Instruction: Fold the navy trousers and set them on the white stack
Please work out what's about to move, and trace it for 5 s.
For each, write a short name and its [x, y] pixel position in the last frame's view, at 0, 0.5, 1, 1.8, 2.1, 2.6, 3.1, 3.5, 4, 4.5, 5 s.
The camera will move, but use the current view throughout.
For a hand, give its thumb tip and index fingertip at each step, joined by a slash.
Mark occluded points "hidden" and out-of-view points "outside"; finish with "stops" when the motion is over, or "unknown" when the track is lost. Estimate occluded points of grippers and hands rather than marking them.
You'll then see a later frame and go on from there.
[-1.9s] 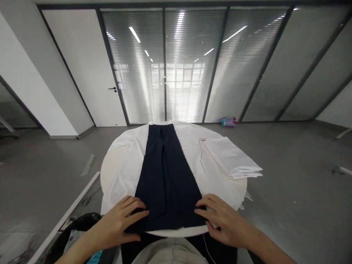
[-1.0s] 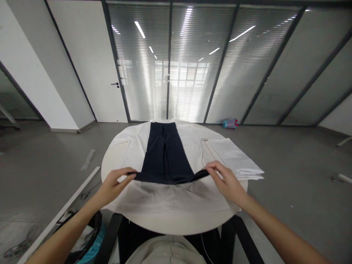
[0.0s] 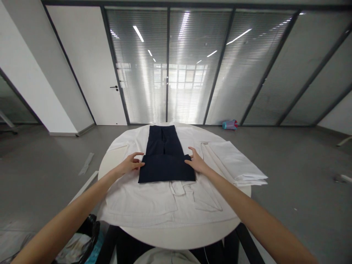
navy trousers: [166, 155] [165, 154] [165, 155] [164, 169] [165, 169] [165, 166] [165, 161] [166, 160] [166, 161] [166, 161] [165, 156]
left hand: [146, 164]/[145, 156] [148, 164]/[145, 154] [143, 175]/[144, 163] [154, 129]/[149, 125] [155, 126]/[154, 124] [157, 122]/[156, 120] [150, 137]/[154, 137] [152, 152]/[155, 154] [163, 142]/[164, 138] [163, 147]/[164, 140] [145, 185]/[156, 176]
right hand: [185, 161]/[187, 148] [183, 158]/[184, 147] [188, 170]/[186, 161] unknown

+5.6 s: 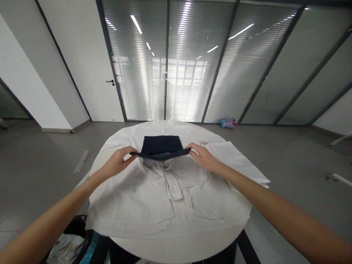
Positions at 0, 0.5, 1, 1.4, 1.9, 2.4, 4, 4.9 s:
navy trousers: [162, 148] [162, 143] [160, 143] [162, 145] [164, 145] [162, 144] [241, 157] [243, 164]
left hand: [138, 156]/[139, 156] [148, 134]/[148, 136] [147, 136]/[146, 134] [151, 136]/[151, 132] [160, 140]/[157, 135] [150, 141]/[147, 138] [230, 140]/[226, 135] [235, 152]/[241, 150]
right hand: [190, 151]/[184, 151] [180, 134]/[178, 134] [168, 131]/[169, 127] [156, 141]/[158, 136] [168, 139]/[174, 136] [175, 138]/[180, 139] [256, 166]/[269, 159] [223, 156]/[233, 146]

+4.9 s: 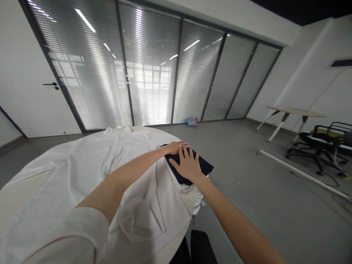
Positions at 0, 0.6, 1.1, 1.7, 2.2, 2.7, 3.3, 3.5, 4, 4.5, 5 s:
white button-up shirt: [107, 163] [107, 163] [107, 163] [107, 163] [107, 163] [97, 193] [96, 193] [95, 193] [94, 193] [93, 189] [100, 187]
left hand: [185, 151]/[191, 148] [186, 145]/[188, 144] [183, 151]/[186, 147] [174, 150]/[177, 143] outside/[54, 240] outside outside outside outside outside outside
right hand: [170, 158]/[180, 147] [182, 164]/[190, 155] [175, 159]/[184, 149] [191, 171]/[197, 160] [152, 220]/[149, 206] [152, 227]/[138, 215] [152, 227]/[155, 226] [159, 219]/[157, 215] [163, 221]/[160, 221] [172, 212]/[168, 210] [171, 217]/[169, 210]

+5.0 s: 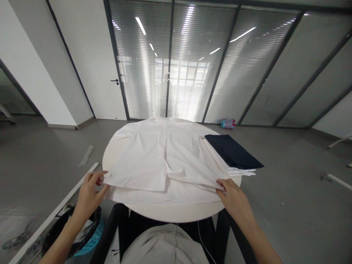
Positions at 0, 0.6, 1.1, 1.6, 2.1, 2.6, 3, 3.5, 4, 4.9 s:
white button-up shirt: [166, 153] [166, 152] [165, 143] [163, 157] stops
left hand: [108, 182]/[108, 174] [121, 166]/[118, 158] [113, 146]/[108, 141] [104, 185]/[104, 184] [121, 188]/[132, 180] [147, 195]/[147, 192] [155, 192]/[153, 196] [156, 197]/[160, 193] [163, 222]/[172, 194] [105, 187]/[103, 181]
right hand: [220, 188]/[217, 184] [211, 161]/[211, 156] [218, 141]/[222, 140] [231, 191]/[223, 187] [194, 189]/[192, 179] [180, 172]/[181, 157] [177, 178]/[176, 183] [173, 201]/[172, 203] [188, 196]/[184, 179] [225, 188]/[224, 181]

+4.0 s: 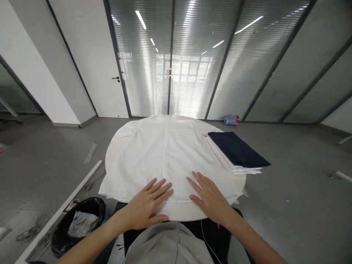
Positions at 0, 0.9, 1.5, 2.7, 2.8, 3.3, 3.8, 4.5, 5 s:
white button-up shirt: [166, 155] [166, 155] [167, 156] [167, 160] [167, 160] [167, 163] [165, 164] [166, 157] [166, 157]
left hand: [166, 221]/[175, 192] [108, 185]/[107, 179] [101, 184]/[101, 178] [171, 142]/[170, 137] [169, 143]/[169, 137] [166, 152]/[166, 144] [163, 147]/[162, 139] [155, 129]/[152, 126] [154, 130]/[152, 126]
right hand: [191, 195]/[187, 178] [230, 187]/[228, 180] [235, 185]/[234, 181] [174, 140]/[176, 136] [174, 142]/[177, 138] [184, 156]/[188, 148] [194, 165]/[195, 155] [180, 130]/[183, 127] [224, 122]/[223, 122]

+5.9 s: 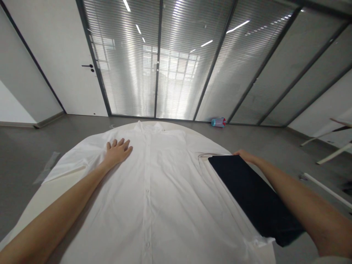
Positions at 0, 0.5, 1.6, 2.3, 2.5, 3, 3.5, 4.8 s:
white button-up shirt: [148, 187] [148, 189] [149, 191] [150, 196] [150, 198] [150, 195] [151, 193] [143, 189]
left hand: [131, 147]/[129, 141] [131, 147]/[130, 143] [156, 133]/[155, 134] [101, 189]/[106, 184] [94, 183]/[94, 187] [112, 183]/[102, 183] [106, 187]/[89, 192] [183, 137]/[179, 135]
right hand: [233, 159]/[235, 162] [219, 115]/[213, 115] [190, 159]/[188, 157] [192, 164]/[191, 166] [186, 161]/[185, 161] [167, 148]/[171, 141] [173, 143]/[177, 138] [181, 165]/[186, 159]

